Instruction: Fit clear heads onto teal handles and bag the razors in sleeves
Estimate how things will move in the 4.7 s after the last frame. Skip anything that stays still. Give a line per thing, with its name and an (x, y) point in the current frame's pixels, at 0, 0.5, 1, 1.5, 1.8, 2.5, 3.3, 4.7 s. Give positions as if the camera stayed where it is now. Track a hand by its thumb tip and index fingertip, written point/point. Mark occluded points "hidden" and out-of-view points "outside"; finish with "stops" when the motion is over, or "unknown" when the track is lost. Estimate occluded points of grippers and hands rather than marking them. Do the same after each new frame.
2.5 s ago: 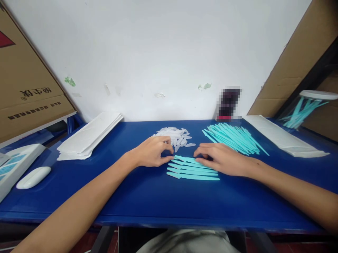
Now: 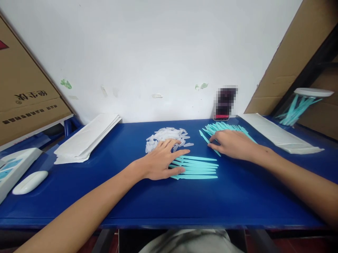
teal razor handle: hidden hidden hidden hidden (223, 139) (191, 152) (195, 156) (195, 156)
teal razor handle: (210, 143) (210, 143) (210, 143) (210, 143) (210, 143) (210, 143) (203, 141) (190, 154)
left hand: (186, 172)/(192, 152) (187, 165)/(191, 147) (185, 154)/(185, 144) (186, 153)/(184, 142) (181, 147)/(181, 140) (177, 145)/(180, 141) (175, 152)/(179, 148) (174, 150)/(175, 152)
right hand: (209, 144)/(211, 144) (214, 135)/(218, 134) (221, 134)/(224, 134) (220, 138)/(224, 137) (221, 137)/(226, 140) (196, 153)/(197, 155) (211, 145)/(211, 146) (197, 154)/(197, 156)

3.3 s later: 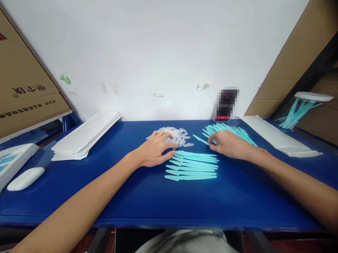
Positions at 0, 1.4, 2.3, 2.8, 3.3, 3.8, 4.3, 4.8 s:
teal razor handle: (204, 141) (192, 154) (193, 154) (194, 154) (194, 145) (192, 145) (196, 141) (195, 144)
left hand: (175, 152)/(179, 148) (174, 150)/(175, 152) (165, 143)/(171, 142) (165, 146)/(170, 143) (162, 140)/(163, 139) (164, 145)/(165, 143) (165, 148)/(171, 150) (169, 149)/(173, 150)
right hand: (211, 146)/(210, 147) (196, 155)/(197, 156) (197, 152)/(197, 155) (196, 157)/(197, 155) (198, 147)/(198, 148) (197, 145)/(193, 145) (198, 142)/(195, 143) (198, 142)/(194, 143)

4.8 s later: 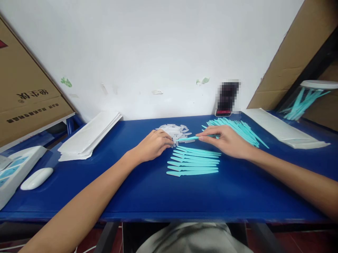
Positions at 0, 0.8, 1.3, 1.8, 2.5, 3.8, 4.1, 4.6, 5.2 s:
teal razor handle: (193, 138) (196, 135) (194, 141) (195, 134) (193, 134) (189, 141) (189, 141) (192, 145) (189, 149)
clear razor head: hidden (173, 138) (174, 146) (174, 132) (174, 134) (173, 141) (174, 141) hidden hidden
left hand: (170, 146)/(174, 146) (173, 147)/(175, 142) (171, 146)/(172, 147) (170, 135)/(172, 136) (174, 136)/(175, 133) (178, 146)/(174, 141) (184, 146)/(178, 142) (183, 143)/(173, 149) (185, 142)/(176, 153)
right hand: (199, 138)/(195, 139) (201, 136)/(199, 135) (200, 141)/(195, 141) (201, 137)/(194, 135) (203, 137)/(194, 134) (201, 142)/(190, 138) (199, 143)/(188, 138) (197, 150)/(190, 153) (192, 154)/(198, 155)

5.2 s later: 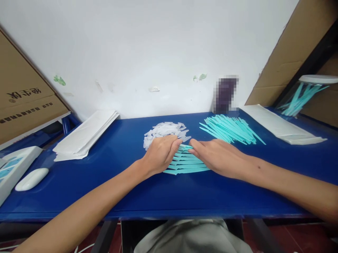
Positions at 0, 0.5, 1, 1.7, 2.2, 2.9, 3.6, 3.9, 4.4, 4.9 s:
teal razor handle: (194, 148) (194, 148) (194, 148) (194, 148) (194, 148) (192, 147) (192, 146) (191, 143) (195, 137) (196, 126)
teal razor handle: (186, 147) (140, 118) (138, 128) (184, 147) (186, 187) (191, 183) (198, 176) (199, 182) (199, 186) (200, 190)
teal razor with clear head: hidden hidden hidden hidden (179, 185) (196, 188) (196, 188) (196, 188) (201, 190) (198, 189)
left hand: (181, 140)/(172, 152) (127, 114)/(125, 124) (130, 125)/(124, 133) (174, 139)/(166, 150) (149, 134)/(145, 138) (163, 145)/(164, 147) (190, 193)/(181, 186) (191, 190)/(183, 184) (188, 191)/(185, 186) (188, 190)/(195, 180)
right hand: (189, 152)/(195, 153) (207, 125)/(208, 128) (197, 144)/(199, 141) (188, 164)/(195, 164) (186, 189)/(196, 182) (198, 150)/(197, 148) (199, 146)/(202, 149) (199, 143)/(200, 145) (201, 138)/(201, 139) (202, 130)/(202, 130)

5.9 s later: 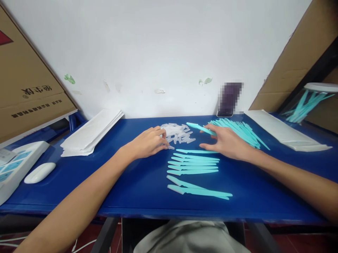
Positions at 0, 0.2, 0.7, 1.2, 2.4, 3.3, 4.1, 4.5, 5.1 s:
teal razor handle: (203, 129) (204, 129) (195, 138) (195, 137) (191, 139) (191, 142) (191, 151) (194, 174) (195, 179)
clear razor head: (171, 147) (171, 147) (169, 146) (173, 135) (174, 138) (175, 139) (179, 164) (182, 178) (177, 178)
left hand: (167, 147)/(169, 147) (167, 148)/(167, 147) (166, 147)/(164, 146) (169, 137)/(169, 136) (179, 142)/(174, 141) (186, 147)/(176, 142) (187, 153)/(179, 152) (174, 142)/(173, 143) (161, 135)/(156, 140)
right hand: (200, 143)/(200, 134) (200, 144)/(200, 134) (200, 139)/(197, 141) (200, 139)/(196, 137) (199, 143)/(189, 137) (197, 147)/(188, 141) (195, 154)/(197, 162) (198, 175)/(202, 180) (193, 178)/(199, 178)

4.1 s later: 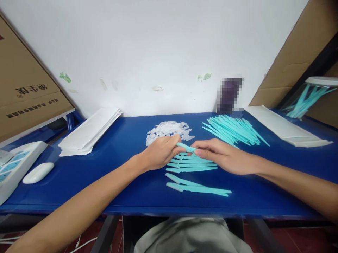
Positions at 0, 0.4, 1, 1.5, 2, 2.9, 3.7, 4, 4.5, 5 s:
teal razor handle: (190, 149) (193, 171) (194, 177) (201, 178) stops
teal razor handle: (192, 169) (192, 169) (192, 169) (192, 169) (193, 169) (196, 172) (203, 172) (210, 170) (206, 142) (207, 143)
clear razor head: (178, 162) (181, 176) (176, 176) stops
clear razor head: hidden hidden hidden hidden hidden hidden (158, 143) (160, 144) (166, 149) (164, 149)
left hand: (186, 151)/(178, 150) (172, 140)/(171, 141) (159, 133)/(155, 138) (160, 136)/(156, 139) (159, 137)/(156, 139) (157, 140)/(155, 141) (155, 142)/(159, 142) (157, 144)/(164, 144) (166, 150)/(167, 152) (165, 149)/(167, 151)
right hand: (194, 152)/(196, 160) (197, 173)/(202, 177) (192, 175)/(198, 175) (198, 172)/(197, 169) (204, 171)/(207, 167) (205, 175)/(210, 175) (216, 176)/(215, 173) (220, 175)/(226, 172) (208, 146)/(217, 146) (206, 145)/(217, 145)

